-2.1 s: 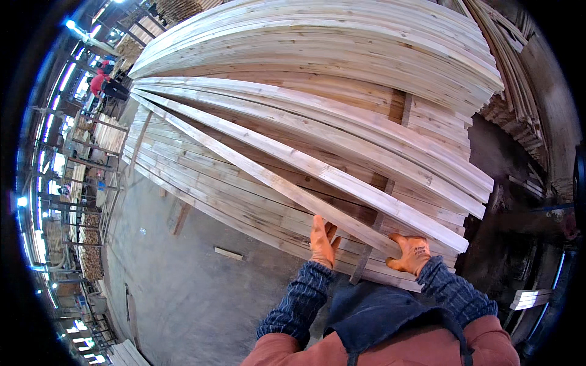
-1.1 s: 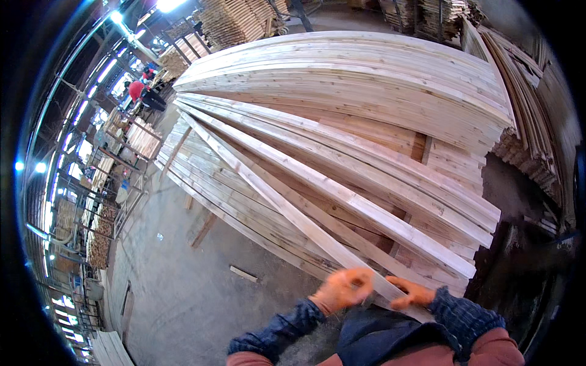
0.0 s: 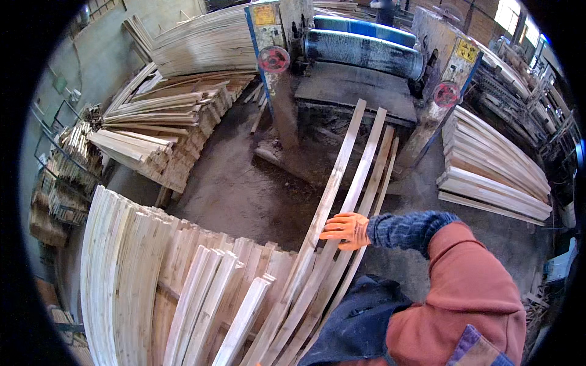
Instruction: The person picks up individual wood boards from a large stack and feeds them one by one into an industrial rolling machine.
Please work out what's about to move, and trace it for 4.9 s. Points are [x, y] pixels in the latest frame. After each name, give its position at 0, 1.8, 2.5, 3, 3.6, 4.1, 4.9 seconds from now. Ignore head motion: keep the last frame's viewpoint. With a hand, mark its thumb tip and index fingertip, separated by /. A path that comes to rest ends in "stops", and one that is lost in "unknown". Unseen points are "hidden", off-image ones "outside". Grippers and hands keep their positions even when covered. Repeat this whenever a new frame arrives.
bundle of long pale wood boards: [311, 270] [324, 241] [356, 204] [351, 210] [347, 227] [337, 241] [334, 272]
left hand: outside/[259, 365] [316, 318]/[290, 307] [363, 217]/[344, 202] [349, 248]/[329, 235] [341, 268]/[315, 262] [342, 258]/[317, 249] [329, 304]/[307, 290]
right hand: [341, 245]/[321, 233] [344, 212]/[332, 217] [373, 151]/[367, 158] [371, 167]/[365, 174] [375, 175]/[369, 180] [370, 168]/[363, 175] [370, 222]/[342, 214]

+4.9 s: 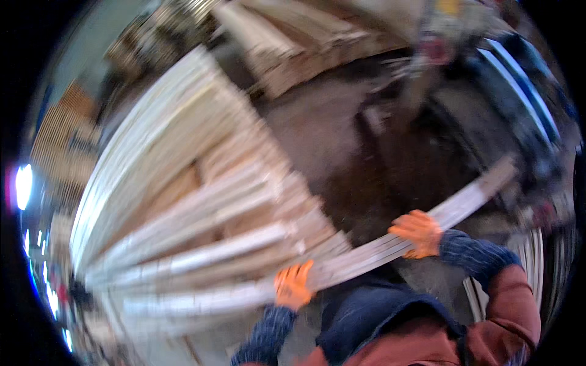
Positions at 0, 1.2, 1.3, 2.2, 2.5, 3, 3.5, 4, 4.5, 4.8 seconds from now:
bundle of long pale wood boards: [343, 267] [408, 219] [412, 219] [407, 222] [408, 221] [407, 220] [406, 217] [399, 219] [388, 233] [367, 243]
left hand: [315, 286]/[310, 262] [307, 255]/[302, 238] [306, 256]/[301, 240] [303, 260]/[297, 246] [302, 261]/[296, 248] [300, 265]/[293, 253] [304, 278]/[291, 252] [305, 275]/[294, 250] [312, 277]/[304, 252] [316, 281]/[309, 254]
right hand: [406, 256]/[392, 230] [392, 241]/[377, 219] [393, 240]/[378, 219] [393, 241]/[378, 220] [394, 240]/[379, 219] [394, 242]/[377, 218] [392, 241]/[376, 218] [392, 243]/[378, 216] [398, 244]/[384, 219] [354, 264]/[329, 244]

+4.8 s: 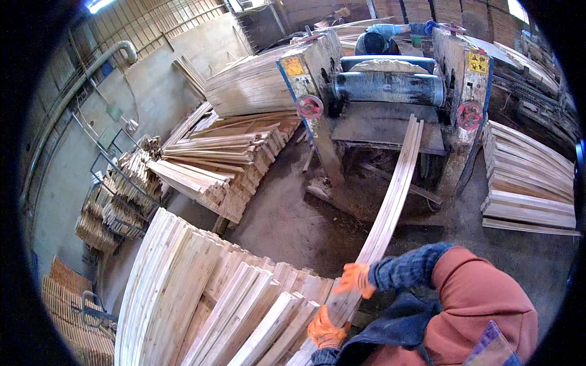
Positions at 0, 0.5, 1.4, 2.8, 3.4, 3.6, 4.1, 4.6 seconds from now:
bundle of long pale wood boards: [362, 270] [359, 281] [357, 277] [358, 279] [359, 278] [360, 276] [363, 273] [369, 254]
left hand: [348, 324]/[326, 308] outside outside outside outside outside outside [315, 338]/[296, 318]
right hand: [366, 291]/[335, 291] [355, 306]/[324, 307] [349, 309]/[325, 307] [353, 309]/[324, 307] [353, 309]/[323, 307] [352, 309]/[323, 306] [355, 310]/[323, 306] [361, 287]/[336, 287]

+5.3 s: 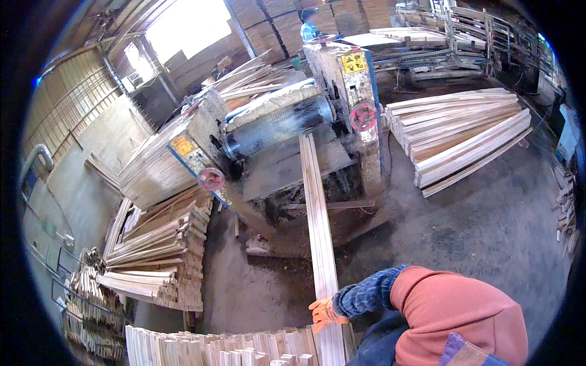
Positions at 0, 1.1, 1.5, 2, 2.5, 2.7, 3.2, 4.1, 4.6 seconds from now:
bundle of long pale wood boards: [325, 284] [324, 278] [324, 278] [324, 278] [325, 278] [324, 280] [325, 282] [320, 290] [315, 292]
right hand: [339, 320]/[314, 330] [339, 323]/[311, 330] [339, 324]/[310, 331] [340, 324]/[310, 331] [339, 322]/[311, 330] [340, 323]/[310, 331] [341, 321]/[313, 330] [338, 283]/[306, 300] [336, 312]/[314, 328]

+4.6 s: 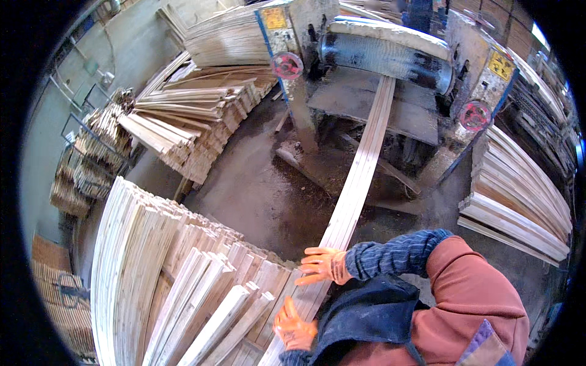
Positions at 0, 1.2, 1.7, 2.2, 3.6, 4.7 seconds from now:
bundle of long pale wood boards: [325, 256] [284, 320] [304, 294] [308, 236] stops
bundle of long pale wood boards: [211, 334] [211, 334] [211, 334] outside outside [351, 239]
left hand: [313, 317]/[289, 299] outside/[243, 359] [295, 337]/[272, 324] [224, 344]/[202, 343] outside unknown
right hand: [325, 277]/[296, 282] [333, 248]/[299, 254] [273, 303]/[249, 303] [235, 320]/[220, 307] [337, 274]/[308, 277] [319, 276]/[288, 278]

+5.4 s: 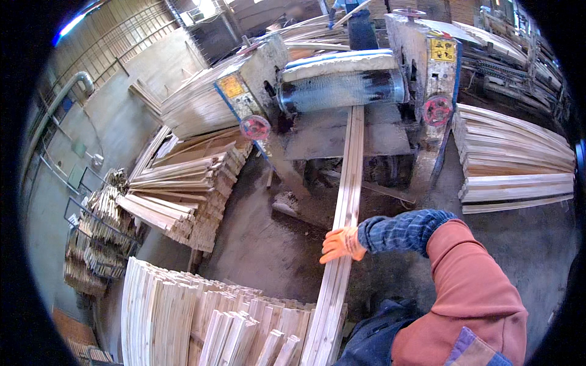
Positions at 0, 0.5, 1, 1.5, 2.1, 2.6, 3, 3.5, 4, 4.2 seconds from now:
bundle of long pale wood boards: [338, 270] [344, 250] [347, 244] [344, 226] [335, 219] [342, 198] [329, 180] [321, 164] [280, 219] hidden
right hand: [355, 255]/[321, 262] [342, 315]/[308, 323] [345, 255]/[321, 261] [342, 232]/[323, 234] [341, 229]/[315, 220] [340, 236]/[316, 228] [336, 252]/[308, 246] [349, 198]/[330, 185] [285, 359]/[269, 356] outside

